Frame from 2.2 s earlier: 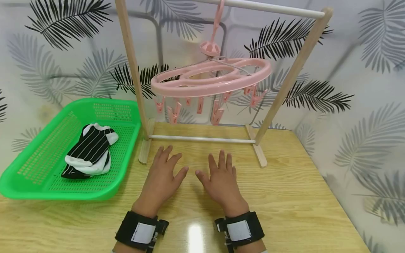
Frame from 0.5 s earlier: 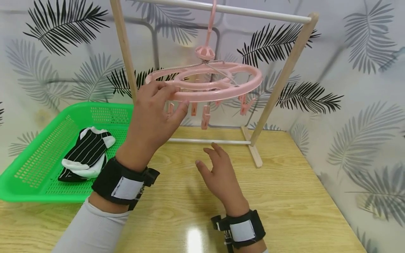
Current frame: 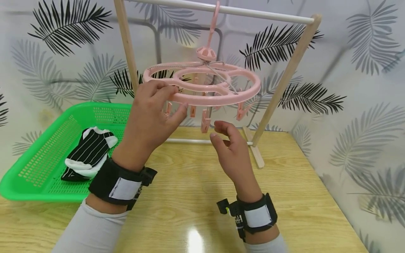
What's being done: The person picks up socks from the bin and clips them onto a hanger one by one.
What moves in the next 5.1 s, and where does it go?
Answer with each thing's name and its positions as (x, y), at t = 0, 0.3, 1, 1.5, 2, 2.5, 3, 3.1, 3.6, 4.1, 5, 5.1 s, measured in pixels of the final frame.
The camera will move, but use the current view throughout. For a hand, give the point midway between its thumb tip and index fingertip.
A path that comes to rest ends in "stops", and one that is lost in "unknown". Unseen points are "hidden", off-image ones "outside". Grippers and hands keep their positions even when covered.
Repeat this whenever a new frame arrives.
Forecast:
black pinstriped sock with white trim: (89, 149) (89, 149) (89, 149) (89, 149) (89, 149) (89, 149) (89, 149) (89, 149) (100, 148) (102, 147) (140, 143) (150, 153)
left hand: (184, 101) (183, 100) (181, 100) (180, 101) (179, 105) (168, 103) (119, 111) (112, 117) (108, 131) (106, 135) (147, 126) (158, 136)
right hand: (213, 127) (208, 116) (205, 120) (202, 119) (204, 120) stops

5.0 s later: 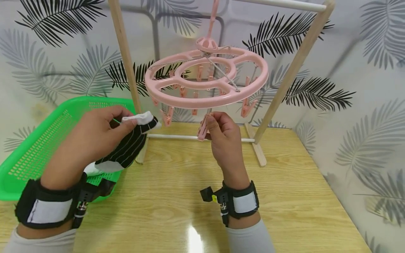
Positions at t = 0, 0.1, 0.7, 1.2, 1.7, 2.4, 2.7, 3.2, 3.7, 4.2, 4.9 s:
pink round clip hanger: (206, 74) (206, 73) (206, 74) (204, 74) (204, 74) (203, 74) (205, 74) (205, 74) (205, 74) (200, 74) (196, 74)
black pinstriped sock with white trim: (127, 145) (139, 156) (179, 169) (187, 164) (181, 166) (181, 161) (179, 161) (184, 165) (186, 167) (169, 143) (169, 143)
left hand: (143, 122) (154, 134) (186, 150) (195, 142) (193, 140) (190, 137) (184, 129) (208, 101) (214, 108) (201, 107) (187, 109)
right hand: (207, 119) (206, 118) (207, 119) (203, 121) (199, 122) (195, 122) (196, 121) (195, 122) (194, 126) (201, 126) (209, 119)

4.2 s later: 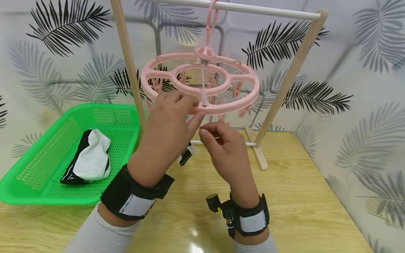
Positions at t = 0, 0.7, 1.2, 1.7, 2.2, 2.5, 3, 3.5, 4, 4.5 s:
white sock: (92, 156) (92, 156) (92, 156) (92, 156) (92, 156) (92, 156) (92, 156) (103, 153) (109, 144) (123, 131)
left hand: (202, 111) (189, 114) (183, 112) (181, 113) (171, 112) (150, 108) (108, 125) (109, 138) (113, 126) (120, 114)
right hand: (202, 130) (210, 123) (206, 130) stops

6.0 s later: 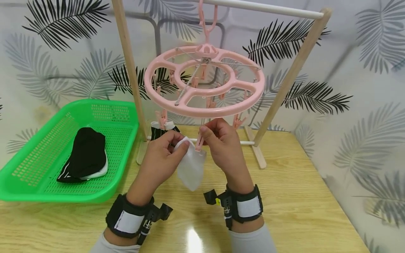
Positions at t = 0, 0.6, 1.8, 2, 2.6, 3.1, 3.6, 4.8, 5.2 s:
white sock: (191, 164) (197, 166) (191, 165) (189, 166) (193, 164) (192, 161) (192, 171) (168, 151) (168, 151)
left hand: (190, 141) (193, 143) (191, 146) (192, 143) (191, 140) (185, 136) (208, 119) (198, 112) (194, 115)
right hand: (202, 129) (202, 128) (202, 128) (202, 128) (200, 129) (198, 127) (197, 126) (211, 125) (231, 119)

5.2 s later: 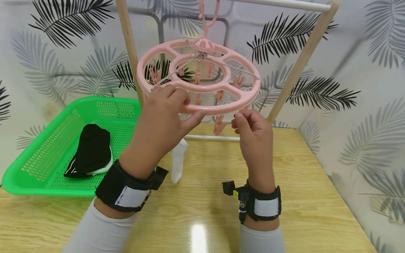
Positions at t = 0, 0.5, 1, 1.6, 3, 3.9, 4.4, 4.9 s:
pink round clip hanger: (199, 73) (203, 74) (207, 74) (212, 74) (207, 73) stops
plain black sock: (94, 148) (94, 148) (94, 148) (94, 148) (98, 148) (105, 142) (117, 131) (161, 152)
left hand: (197, 112) (193, 112) (190, 109) (186, 108) (104, 127) (116, 120) (123, 111) (160, 124)
right hand: (234, 116) (213, 124) (212, 128) (212, 131) (208, 129) stops

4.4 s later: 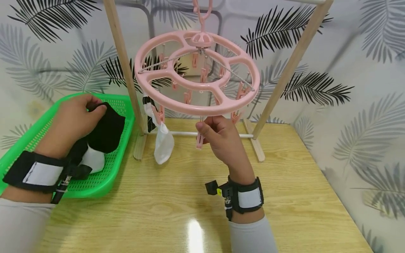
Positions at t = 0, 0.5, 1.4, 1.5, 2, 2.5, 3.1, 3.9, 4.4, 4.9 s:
plain black sock: (106, 129) (152, 151) (192, 162) (194, 160) (194, 162) (189, 161) (187, 159) (187, 165) (183, 166) (176, 156)
left hand: (113, 109) (150, 123) (189, 140) (189, 141) (189, 140) (186, 137) (179, 134) (210, 108) (202, 110) (192, 109)
right hand: (200, 128) (201, 127) (198, 127) (198, 127) (196, 127) (194, 127) (194, 127) (191, 125) stops

